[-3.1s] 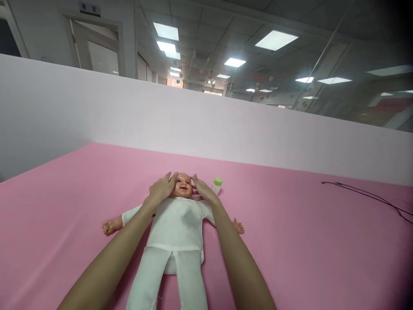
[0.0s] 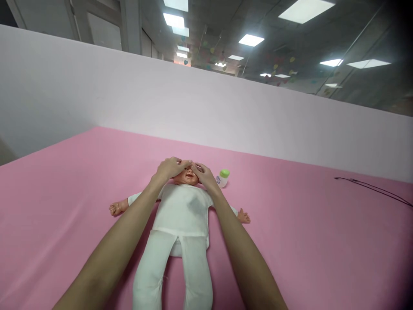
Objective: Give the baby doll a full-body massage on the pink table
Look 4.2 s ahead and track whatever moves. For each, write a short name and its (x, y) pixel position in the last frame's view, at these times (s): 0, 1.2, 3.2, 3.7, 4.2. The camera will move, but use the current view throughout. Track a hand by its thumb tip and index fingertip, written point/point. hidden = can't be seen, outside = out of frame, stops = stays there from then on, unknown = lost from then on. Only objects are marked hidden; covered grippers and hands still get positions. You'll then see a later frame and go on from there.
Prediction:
right hand: (192, 164)/(190, 165) (192, 164)/(190, 170) (195, 182)/(191, 163) (197, 191)/(198, 189) unknown

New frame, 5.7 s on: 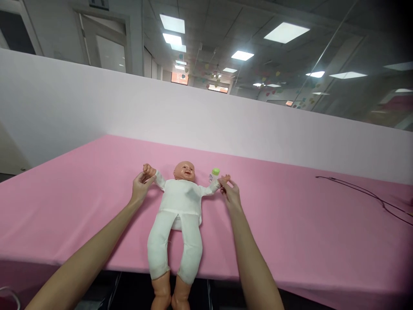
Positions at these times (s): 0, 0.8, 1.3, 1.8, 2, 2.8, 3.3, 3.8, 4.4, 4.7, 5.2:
left hand: (156, 176)/(154, 174) (156, 176)/(156, 175) (170, 192)/(176, 192) unknown
right hand: (218, 179)/(222, 178) (212, 180)/(211, 178) (195, 207)/(191, 197) (214, 180)/(212, 182) (207, 187)/(205, 178) (211, 185)/(211, 184) (199, 194)/(199, 184) (205, 192)/(206, 181) unknown

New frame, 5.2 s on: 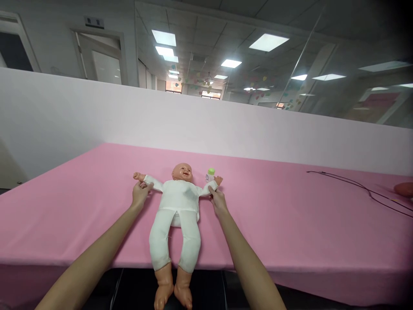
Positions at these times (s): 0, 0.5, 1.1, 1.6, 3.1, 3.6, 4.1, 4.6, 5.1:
left hand: (154, 182)/(150, 182) (165, 191)/(171, 187) (142, 179)/(136, 179) (142, 179)/(138, 175) (196, 160)/(213, 165) (172, 163)/(185, 162) (165, 186)/(162, 183) (168, 186)/(163, 182) (147, 193)/(140, 190)
right hand: (207, 185)/(208, 187) (194, 197)/(191, 191) (223, 184)/(227, 183) (223, 188)/(223, 186) (201, 171)/(203, 162) (195, 175)/(201, 166) (200, 188)/(204, 193) (196, 188)/(197, 191) (219, 189)/(225, 198)

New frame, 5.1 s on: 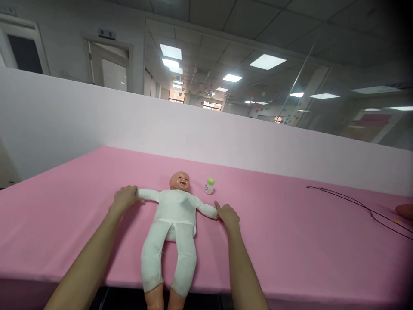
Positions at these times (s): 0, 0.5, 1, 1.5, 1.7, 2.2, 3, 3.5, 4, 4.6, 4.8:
left hand: (143, 202)/(135, 198) (145, 188)/(139, 182) (159, 186)/(158, 188) (162, 187)/(155, 197) (158, 198)/(160, 196) (161, 189)/(161, 188) (156, 206)/(152, 205) (163, 189)/(156, 198) (158, 204)/(156, 203) (164, 189)/(162, 194) (161, 190)/(161, 185)
right hand: (217, 201)/(223, 210) (214, 191)/(215, 201) (201, 193)/(205, 190) (197, 194)/(196, 202) (200, 204)/(198, 194) (197, 198)/(196, 197) (199, 212)/(199, 209) (196, 196)/(197, 202) (199, 210)/(199, 205) (198, 198)/(196, 198) (200, 201)/(199, 196)

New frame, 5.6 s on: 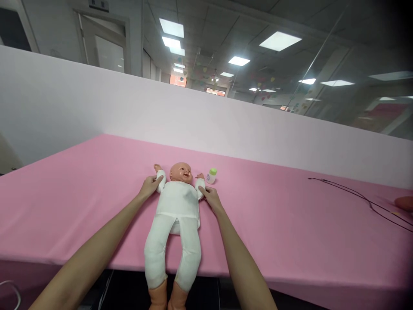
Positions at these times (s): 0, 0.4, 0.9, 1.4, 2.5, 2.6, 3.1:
left hand: (165, 177)/(161, 184) (157, 195)/(157, 194) (154, 172)/(147, 166) (146, 176)/(136, 170) (203, 161)/(213, 168) (206, 158)/(217, 165) unknown
right hand: (199, 186)/(199, 193) (201, 199)/(202, 199) (211, 184)/(213, 181) (218, 191)/(220, 191) (213, 175)/(212, 168) (207, 171)/(207, 163) unknown

